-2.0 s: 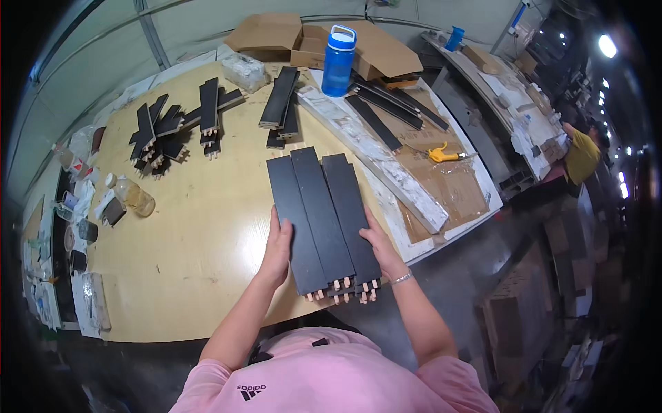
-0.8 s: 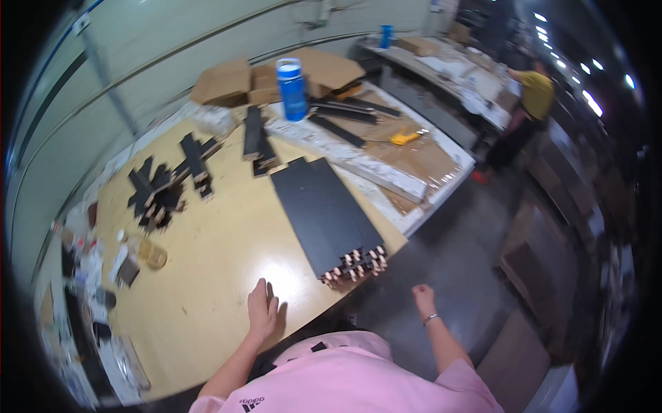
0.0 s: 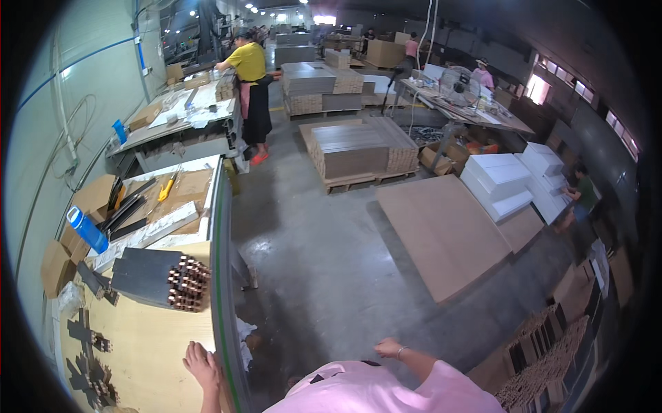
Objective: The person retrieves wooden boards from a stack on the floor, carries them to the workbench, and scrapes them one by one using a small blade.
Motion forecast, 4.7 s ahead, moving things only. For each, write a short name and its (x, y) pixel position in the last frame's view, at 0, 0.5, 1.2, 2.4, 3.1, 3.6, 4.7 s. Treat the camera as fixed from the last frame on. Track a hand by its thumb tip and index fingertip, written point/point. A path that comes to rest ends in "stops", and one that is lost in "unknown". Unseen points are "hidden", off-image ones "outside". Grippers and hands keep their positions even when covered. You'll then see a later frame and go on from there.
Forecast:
left hand: (209, 356)/(196, 346) (294, 348)/(283, 338) (349, 318)/(340, 320) (494, 298)/(488, 298) (466, 282)/(461, 286) (474, 292)/(468, 293) (517, 313)/(512, 311)
right hand: (373, 349)/(376, 352) (426, 347)/(426, 350) (438, 365)/(435, 370) (500, 330)/(498, 331) (505, 285)/(502, 286) (496, 364)/(494, 365) (513, 348)/(508, 350)

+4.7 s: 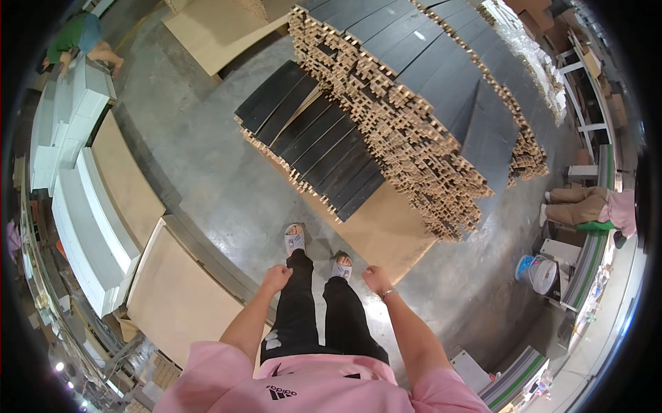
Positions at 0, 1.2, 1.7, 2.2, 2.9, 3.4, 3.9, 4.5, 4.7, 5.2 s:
bundle of black wooden boards with dowels: (339, 170) (327, 157) (331, 161) (326, 161) (326, 157) stops
left hand: (292, 269)/(287, 272) (284, 180)/(290, 178) (294, 187)/(298, 185) (275, 177)/(277, 174) (280, 172)/(284, 169) (278, 162)/(285, 164) (273, 164)/(278, 164) (286, 172)/(283, 154) (286, 170)/(283, 154) (278, 149)/(282, 149)
right hand: (364, 272)/(365, 273) (344, 183)/(334, 187) (351, 187)/(339, 185) (347, 188)/(336, 191) (347, 181)/(336, 180) (346, 173)/(334, 171) (346, 175)/(333, 175) (348, 173)/(336, 175) (347, 174)/(335, 176) (351, 171)/(341, 169)

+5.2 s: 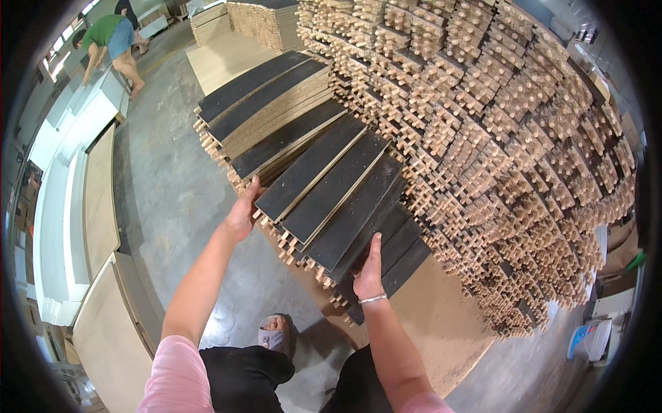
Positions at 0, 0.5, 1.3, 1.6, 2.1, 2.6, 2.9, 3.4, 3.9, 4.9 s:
bundle of black wooden boards with dowels: (337, 196) (336, 195) (338, 202) (337, 198) (339, 200) (343, 203) (342, 203) (343, 205) (348, 209) (350, 213)
left hand: (255, 177)/(267, 186) (280, 181)/(283, 184) (279, 214)/(262, 185) (266, 245)/(265, 218) (276, 241)/(280, 237) (263, 225)/(270, 220) (269, 236)/(275, 224) (270, 229)/(274, 221) (265, 209)/(271, 218) (273, 216)/(279, 213)
right hand: (377, 234)/(360, 233) (372, 226)/(372, 229) (371, 231)/(371, 230) (373, 229)/(374, 228) stops

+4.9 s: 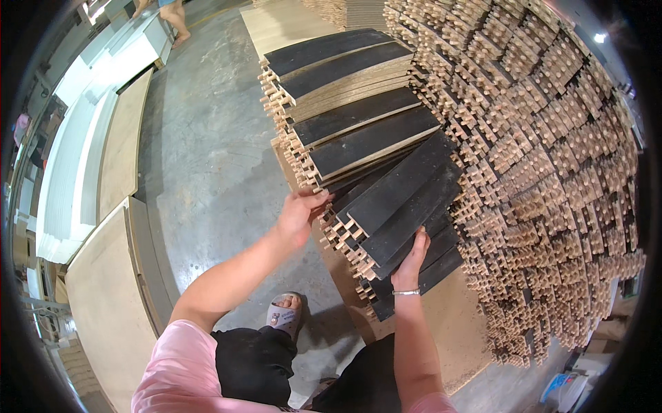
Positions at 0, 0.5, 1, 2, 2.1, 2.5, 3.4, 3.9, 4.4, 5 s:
left hand: (324, 192)/(329, 191) (330, 209)/(337, 194) (312, 214)/(321, 204) (344, 205)/(352, 203) (343, 204)/(351, 203) (353, 192)/(360, 195) (347, 196)/(350, 195) (366, 193)/(362, 188) (383, 190)/(373, 185) (396, 168)/(395, 174)
right hand: (423, 229)/(417, 225) (422, 229)/(418, 227) (427, 229)/(420, 225) (430, 230)/(409, 218) (428, 230)/(409, 218) (429, 231)/(411, 219) (429, 231)/(411, 220) (430, 233)/(413, 221) (427, 243)/(409, 231) (422, 245)/(407, 235)

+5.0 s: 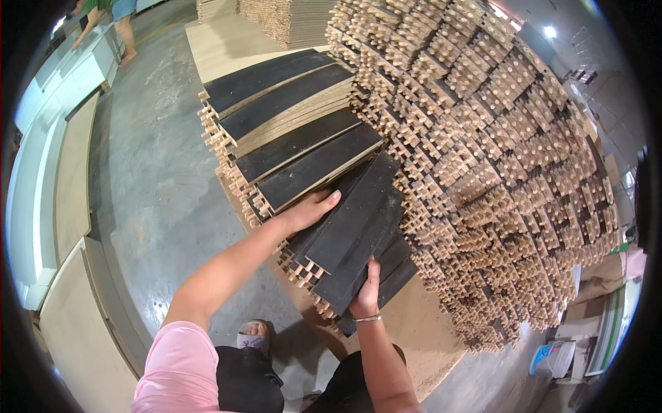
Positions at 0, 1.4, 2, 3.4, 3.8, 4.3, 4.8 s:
bundle of black wooden boards with dowels: (355, 227) (356, 235) (365, 243) (351, 240) (354, 240) (346, 248) (344, 245)
left hand: (339, 193)/(339, 196) (361, 178)/(352, 177) (366, 214)/(345, 195) (360, 185)/(349, 186) (342, 216)/(327, 215) (333, 241)/(310, 221) (310, 251)/(289, 239)
right hand: (373, 260)/(358, 252) (384, 255)/(361, 248) (393, 260)/(368, 249) (388, 255)/(359, 249) (396, 259)/(366, 248) (394, 262)/(359, 248) (387, 259)/(358, 252)

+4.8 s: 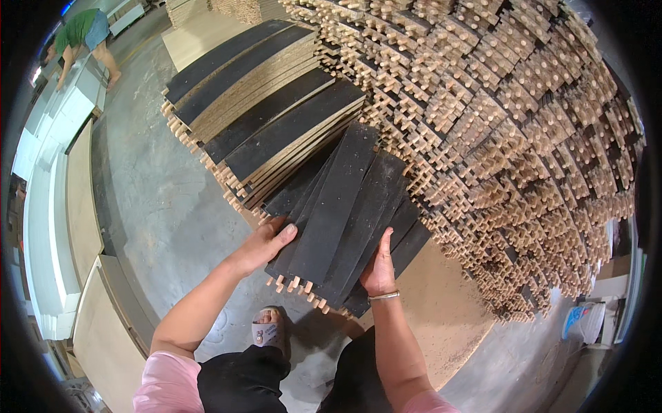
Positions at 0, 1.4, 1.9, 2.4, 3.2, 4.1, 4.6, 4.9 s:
bundle of black wooden boards with dowels: (341, 217) (355, 238) (356, 242) (397, 298) hidden hidden hidden hidden
left hand: (297, 228)/(283, 218) (326, 256)/(308, 231) (330, 274)/(308, 237) (347, 379)/(307, 297) unknown
right hand: (392, 227)/(362, 223) (397, 243)/(367, 238) unknown

